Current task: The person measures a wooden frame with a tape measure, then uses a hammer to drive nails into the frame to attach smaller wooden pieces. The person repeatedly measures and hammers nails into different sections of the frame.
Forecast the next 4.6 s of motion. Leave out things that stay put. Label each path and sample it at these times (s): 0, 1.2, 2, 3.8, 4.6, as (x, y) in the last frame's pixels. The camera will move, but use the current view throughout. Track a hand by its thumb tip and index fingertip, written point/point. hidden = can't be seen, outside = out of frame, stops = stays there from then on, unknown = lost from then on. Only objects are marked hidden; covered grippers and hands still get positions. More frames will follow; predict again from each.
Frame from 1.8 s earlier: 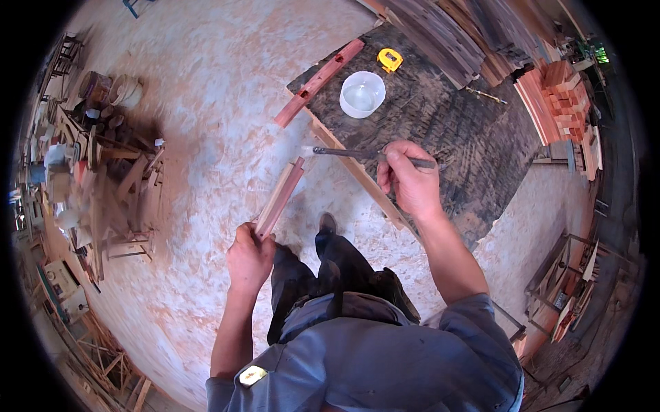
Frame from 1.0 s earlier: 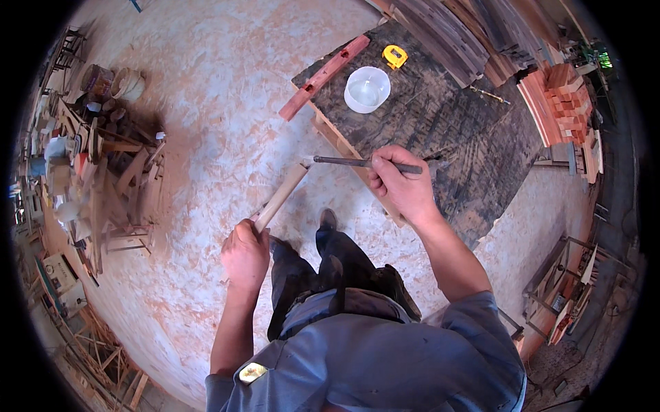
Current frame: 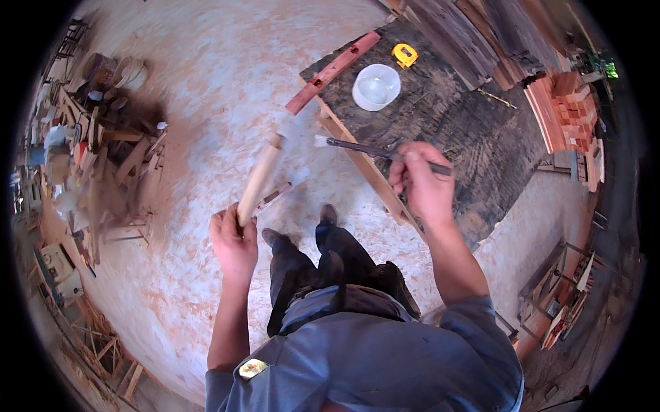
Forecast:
wooden slat with tenon ends: (258, 181) (202, 194) (207, 194) (212, 205) (210, 218)
dark-handled glue brush: (383, 153) (329, 212) (339, 204) (437, 130) (388, 95)
left hand: (246, 219)/(239, 204) (185, 186)/(193, 184) (200, 192)/(194, 178) (199, 209)/(204, 192) (209, 224)/(201, 203)
right hand: (408, 152)/(398, 153) (337, 227)/(338, 222) (349, 214)/(345, 211) (442, 111)/(429, 114) (453, 128)/(446, 130)

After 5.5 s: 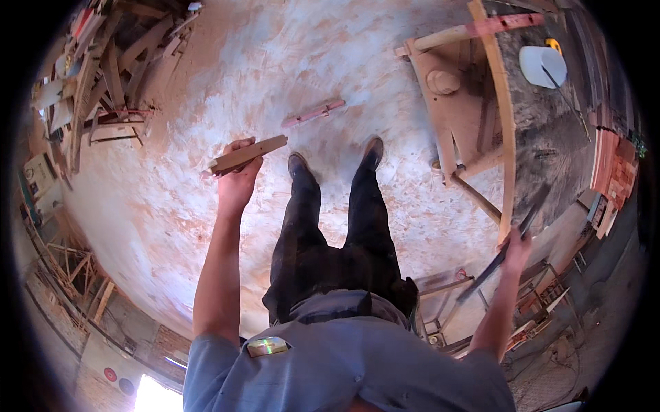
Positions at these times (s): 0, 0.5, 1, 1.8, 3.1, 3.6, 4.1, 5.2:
wooden slat with tenon ends: (249, 153) (270, 159) (297, 150) (290, 143) (285, 141) (307, 149) (317, 142) (310, 136)
claw hammer with black handle: (509, 243) (372, 200) (348, 186) (346, 187) (348, 182) (350, 184) (353, 186) (328, 152)
left hand: (258, 157)/(249, 142) (276, 164)/(269, 151) (298, 158)/(298, 145) (294, 147)/(288, 136) (268, 142)/(271, 137) (292, 140)/(298, 137) (305, 134)/(311, 132) (301, 128)/(306, 125)
right hand: (515, 225)/(514, 230) (389, 230)/(395, 231) (371, 227)/(380, 227) (372, 228)/(380, 226) (369, 224)/(380, 223) (371, 225)/(382, 224) (376, 223)/(387, 224) (361, 192)/(366, 180)

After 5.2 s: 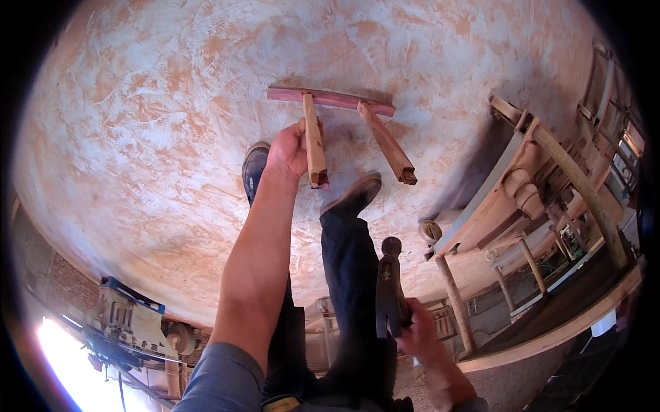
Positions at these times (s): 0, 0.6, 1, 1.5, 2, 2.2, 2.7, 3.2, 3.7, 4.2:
wooden slat with tenon ends: (313, 139) (317, 137) (317, 137) (314, 134) (313, 131) (312, 128) (312, 132) (291, 124) (297, 96) (297, 96)
claw hammer with black handle: (400, 307) (379, 274) (369, 257) (363, 254) (357, 243) (358, 236) (359, 257) (362, 286) (478, 377) (505, 338)
left hand: (306, 117)/(318, 119) (308, 119)/(318, 117) (304, 119)/(321, 127) (315, 117)/(324, 135) (314, 112)/(322, 131) (314, 115)/(320, 132) (312, 113)/(317, 128) (299, 103)/(312, 112) (207, 74)/(197, 84) unknown
right hand: (384, 325)/(394, 302) (365, 286)/(372, 266) (359, 272)/(371, 258) (361, 264)/(368, 255) (349, 264)/(364, 248) (352, 253)/(365, 239) (351, 263)/(364, 248) (361, 304)/(376, 288) (469, 379)/(473, 372) (500, 344)/(502, 343)

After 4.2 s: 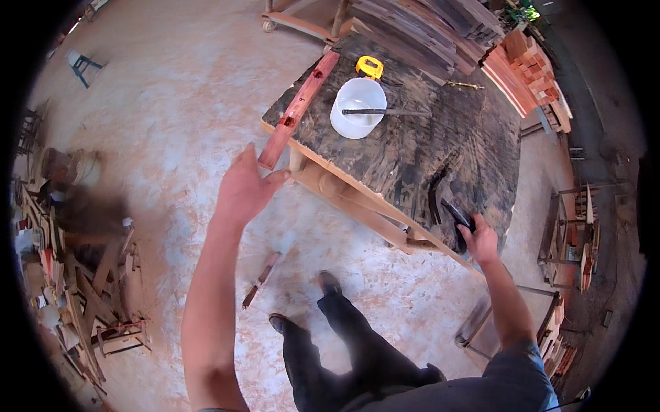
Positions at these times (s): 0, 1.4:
reddish wooden rail with mortises: (299, 107) (277, 299)
left hand: (275, 171)/(251, 146) (272, 320)/(266, 314)
right hand: (461, 227)/(471, 219) (261, 261)/(268, 272)

